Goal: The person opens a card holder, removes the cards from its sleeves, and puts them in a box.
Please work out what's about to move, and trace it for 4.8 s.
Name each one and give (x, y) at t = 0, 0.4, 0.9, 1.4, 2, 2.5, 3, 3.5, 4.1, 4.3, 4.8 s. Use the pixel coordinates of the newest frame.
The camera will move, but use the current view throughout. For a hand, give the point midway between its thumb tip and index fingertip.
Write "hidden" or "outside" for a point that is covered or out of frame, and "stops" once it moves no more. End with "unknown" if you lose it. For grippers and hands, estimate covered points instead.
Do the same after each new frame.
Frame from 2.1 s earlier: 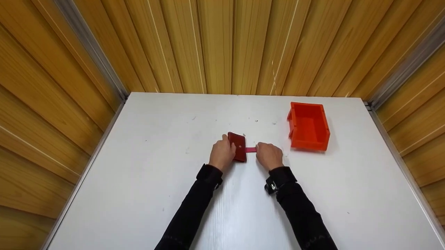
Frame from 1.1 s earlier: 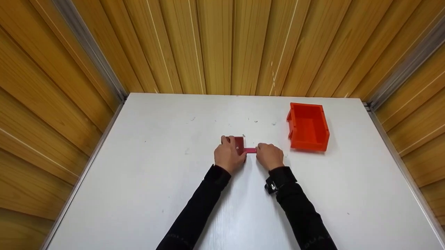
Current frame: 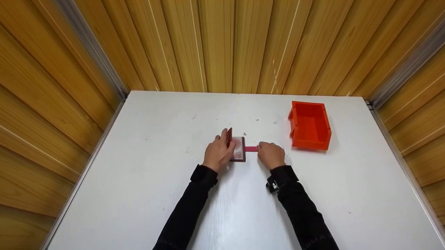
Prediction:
dark red card holder: (234, 149) (230, 149) (226, 149) stops
left hand: (234, 138) (226, 137) (218, 142) (215, 146) (216, 146) (216, 147) (219, 148) (227, 150) stops
right hand: (264, 152) (263, 152) (263, 153) (263, 152) (262, 147) (241, 148) stops

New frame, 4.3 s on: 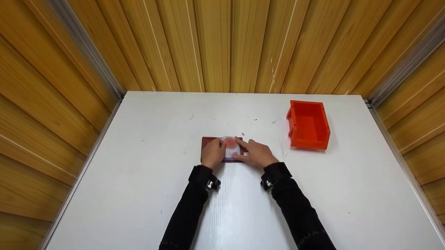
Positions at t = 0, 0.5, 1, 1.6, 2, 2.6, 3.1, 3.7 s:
white card with red circles: (231, 148) (230, 148) (228, 148) (222, 148) (218, 148) (214, 146) (217, 138) (219, 136)
left hand: (229, 148) (228, 148) (225, 148) (220, 149) (216, 149) (212, 147) (215, 139) (218, 136)

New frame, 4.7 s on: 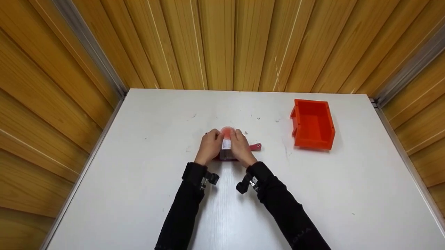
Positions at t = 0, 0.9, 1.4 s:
white card with red circles: (227, 138) (243, 132) (275, 119)
left hand: (227, 138) (224, 141) (222, 149)
right hand: (235, 136) (251, 130) (279, 118)

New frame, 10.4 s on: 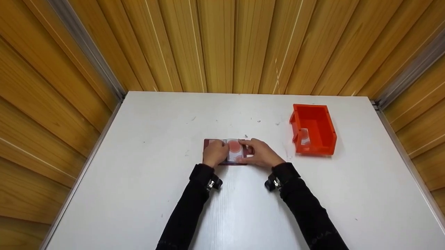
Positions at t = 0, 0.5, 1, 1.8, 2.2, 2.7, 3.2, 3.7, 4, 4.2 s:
white card with red circles: (234, 151) (233, 151) (222, 150) (219, 146) (219, 139) (221, 140) (225, 140) (228, 139) (244, 130) (259, 122)
left hand: (230, 150) (229, 151) (219, 151) (216, 145) (216, 139) (218, 140) (223, 141) (221, 141) (219, 147) (219, 149)
right hand: (241, 153) (242, 154) (242, 154) (242, 154) (242, 154) (242, 136) (233, 141) (237, 138) (252, 129) (266, 124)

